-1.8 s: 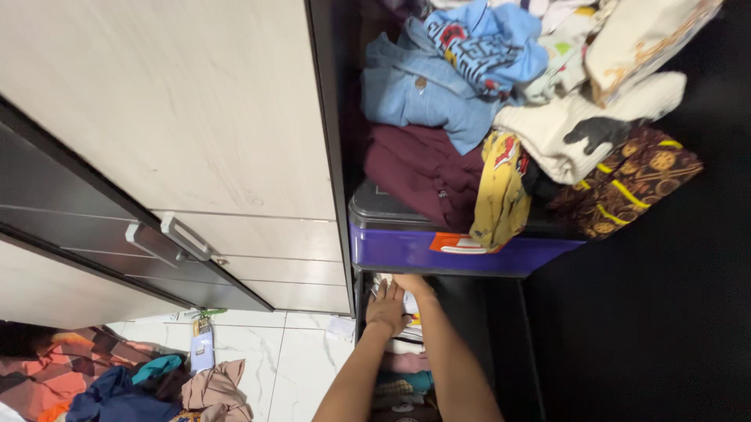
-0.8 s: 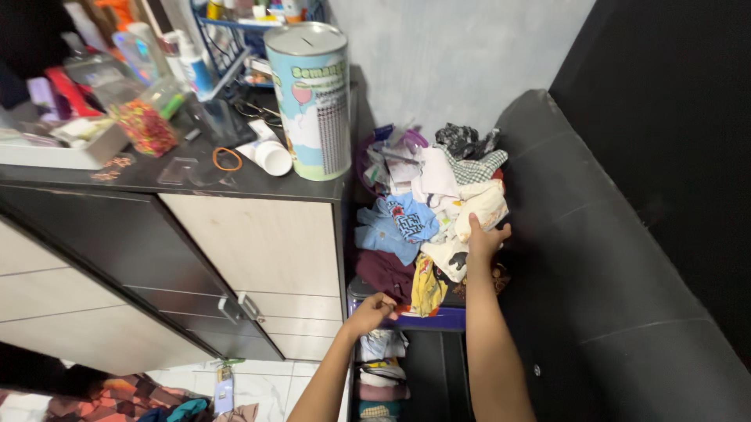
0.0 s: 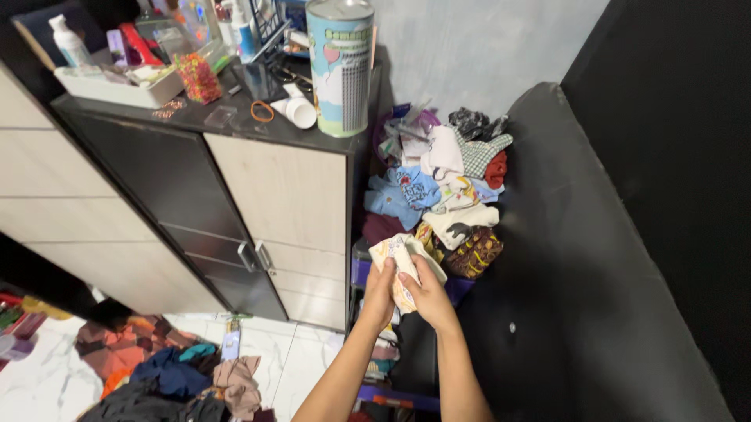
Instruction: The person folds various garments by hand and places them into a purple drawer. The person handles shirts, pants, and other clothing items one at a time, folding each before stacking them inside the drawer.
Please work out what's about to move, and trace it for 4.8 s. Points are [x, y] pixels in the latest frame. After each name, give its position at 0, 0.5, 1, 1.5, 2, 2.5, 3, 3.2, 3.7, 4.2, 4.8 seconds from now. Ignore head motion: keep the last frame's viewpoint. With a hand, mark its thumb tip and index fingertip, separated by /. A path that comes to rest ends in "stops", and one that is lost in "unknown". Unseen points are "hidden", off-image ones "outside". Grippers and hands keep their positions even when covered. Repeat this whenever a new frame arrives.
cream garment with orange print: [406, 265] [391, 299] [408, 335] [416, 352] [408, 378] [405, 389] [410, 374] [412, 387] stops
light blue garment with maze print: [415, 186] [415, 186] [415, 186] [415, 186] [415, 186] [415, 186] [415, 186] [415, 186] [415, 186] [417, 190] [369, 255]
left hand: [391, 261]/[396, 249] [383, 294]/[392, 286] [411, 318]/[411, 310] [411, 338]/[407, 335] [409, 384]/[409, 384] [404, 380]/[394, 385] [400, 349]/[394, 364] [406, 336]/[402, 345] [411, 271]/[410, 272] [358, 267]/[360, 274] [363, 255]/[364, 245]
right hand: [400, 275]/[402, 259] [391, 331]/[400, 307] [417, 346]/[414, 327] [420, 362]/[418, 347] [418, 374]/[415, 366] [417, 383]/[412, 380] [416, 364]/[419, 356] [417, 347]/[418, 339] [436, 241]/[435, 234] [412, 210]/[415, 197] [404, 266]/[407, 255]

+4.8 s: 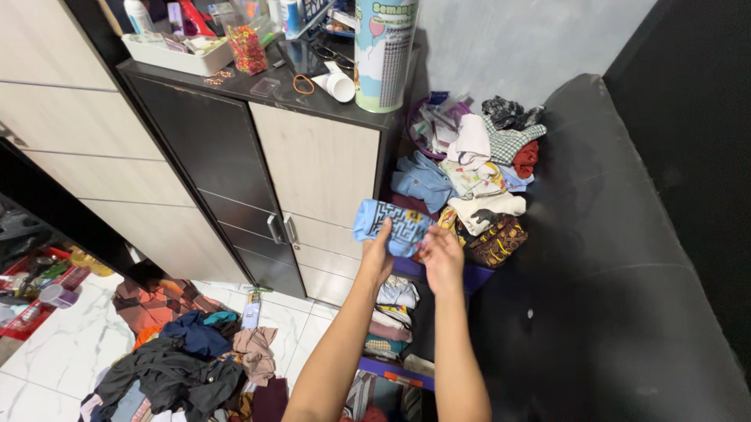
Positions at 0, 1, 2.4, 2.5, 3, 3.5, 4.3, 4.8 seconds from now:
light blue garment with maze print: [392, 225] [371, 263] [422, 332] [420, 334] [422, 345] [430, 343] [435, 356] [435, 356]
light blue denim shirt: [420, 182] [420, 182] [420, 182] [420, 182] [420, 182] [420, 182] [421, 171] [446, 160]
left hand: [387, 222]/[389, 214] [374, 255]/[377, 250] [400, 327]/[398, 320] [399, 328]/[397, 323] [392, 328]/[391, 327] [401, 316]/[400, 313] [360, 254]/[362, 250] [375, 236]/[387, 235]
right hand: [427, 235]/[431, 226] [380, 285]/[375, 269] [437, 340]/[428, 327] [434, 341]/[426, 329] [405, 343]/[427, 346] [417, 339]/[415, 328] [427, 191]/[438, 177] [453, 181]/[458, 175]

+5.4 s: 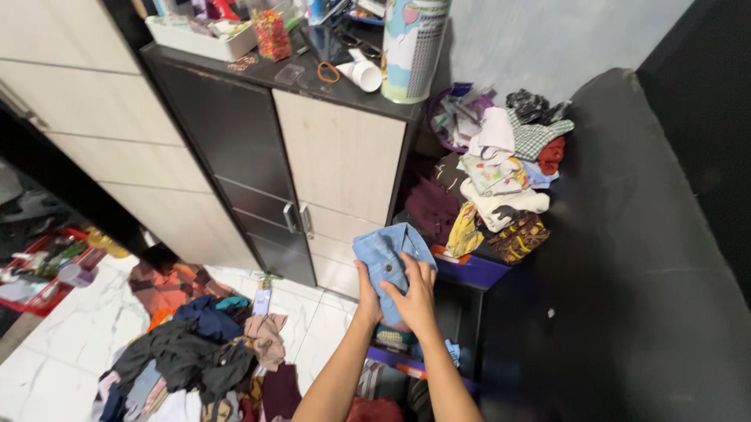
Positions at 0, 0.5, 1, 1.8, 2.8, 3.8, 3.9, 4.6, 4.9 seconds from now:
light blue denim shirt: [393, 264] [387, 284] [388, 280] [405, 299] [422, 330] [433, 341] stops
left hand: [356, 262]/[389, 249] [342, 277]/[377, 264] [362, 270]/[387, 261] [410, 280]/[410, 276] [425, 344]/[415, 342] [431, 321]/[423, 312] [432, 307]/[425, 301] [389, 224]/[386, 215] [371, 225]/[373, 218]
right hand: [383, 286]/[403, 257] [380, 296]/[381, 287] [383, 305]/[396, 280] [415, 310]/[410, 296] [451, 325]/[442, 311] [428, 327]/[430, 313] [429, 312]/[432, 297] [479, 148]/[480, 140] [493, 139]/[497, 130]

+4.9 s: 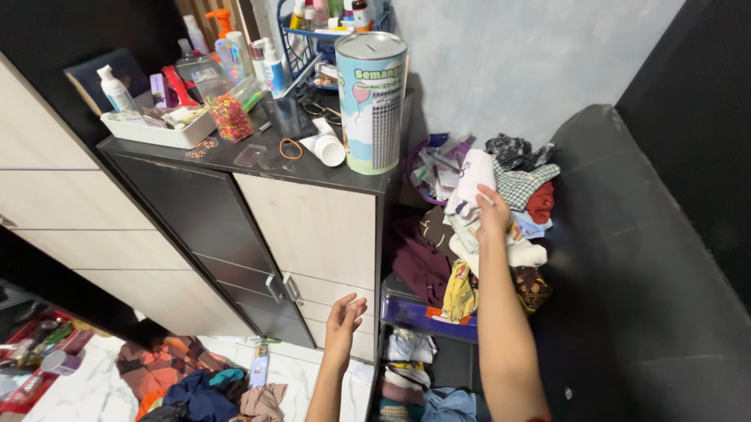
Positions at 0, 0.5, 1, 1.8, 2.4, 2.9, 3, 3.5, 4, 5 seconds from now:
pale pink shirt with navy striped collar: [472, 188] [384, 328] [382, 366] [367, 388] [352, 408] outside outside [363, 411] outside outside
left hand: [353, 306]/[355, 295] [373, 316]/[387, 305] [352, 356]/[379, 339] [325, 383]/[317, 353] [354, 354]/[363, 354] [350, 356]/[361, 350] [368, 389]/[369, 367] [346, 375]/[357, 359] [328, 371]/[344, 356] [371, 411]/[374, 386]
right hand: [475, 195]/[478, 186] [406, 332]/[410, 312] [425, 348]/[427, 323] [400, 386]/[401, 342] [387, 403]/[390, 396] [389, 415]/[387, 388] [395, 393]/[395, 374] [407, 391]/[405, 380] [415, 399]/[414, 384] [391, 376]/[392, 355]

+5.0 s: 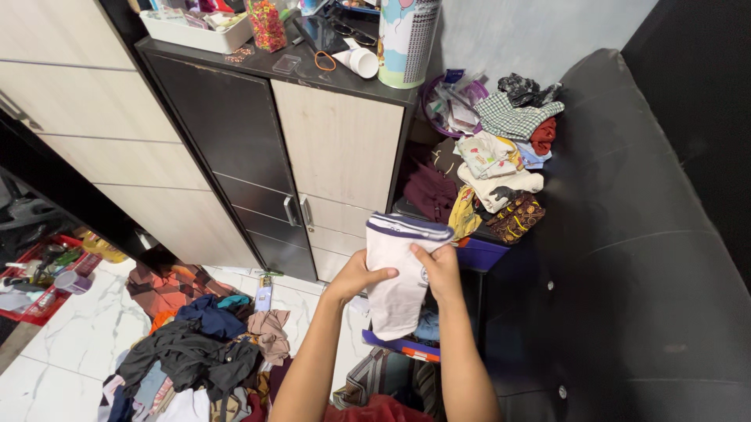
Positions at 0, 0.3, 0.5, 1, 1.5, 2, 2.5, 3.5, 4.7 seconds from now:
pale pink shirt with navy striped collar: [399, 272] [394, 294] [393, 294] [401, 247] [391, 253] [387, 265] [387, 270] [408, 324] [441, 306]
left hand: [393, 272]/[395, 257] [396, 261]/[402, 271] [399, 264]/[401, 281] [388, 259]/[399, 258] [387, 256]/[396, 250] [379, 253]/[377, 250] [374, 257]/[388, 257] [401, 296]/[418, 312] [436, 311]/[431, 307]
right hand: [412, 246]/[413, 231] [415, 257]/[431, 222] [397, 292]/[397, 258] [400, 252]/[412, 234] [396, 257]/[398, 251] [401, 264]/[401, 254] [428, 252]/[397, 248] [403, 319]/[414, 307] [428, 322]/[430, 300]

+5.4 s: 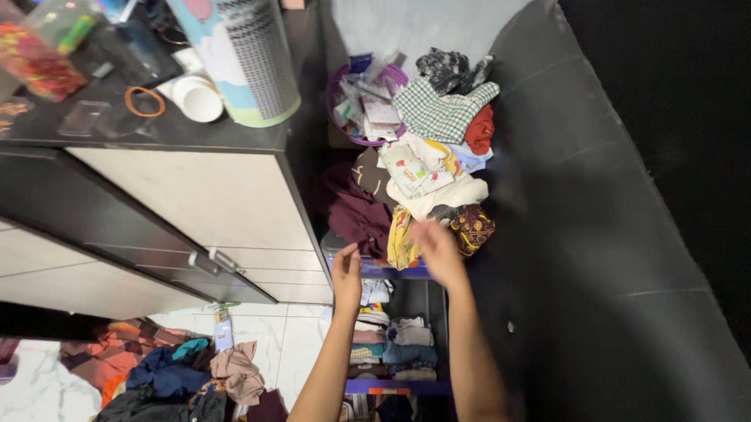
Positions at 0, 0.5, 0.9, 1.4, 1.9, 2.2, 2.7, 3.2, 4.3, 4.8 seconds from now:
green and white checked shirt: [440, 111] [436, 111] [429, 137] [364, 290] [359, 296] [308, 348] [279, 370] [288, 371] [285, 360] [269, 360]
left hand: [356, 255]/[356, 248] [321, 267]/[324, 257] [339, 269]/[337, 253] [333, 308]/[347, 281] [323, 317]/[324, 292] [293, 327]/[328, 309] [241, 342]/[285, 311] [238, 346]/[295, 316] [214, 342]/[281, 302] [217, 340]/[282, 298]
right hand: [419, 236]/[417, 234] [455, 101]/[460, 102] [518, 101]/[499, 128] [418, 218]/[411, 226] [389, 299]/[402, 267] outside/[291, 410] [304, 372]/[320, 350] [326, 335]/[329, 321] [327, 353]/[332, 330] [284, 407]/[287, 384]

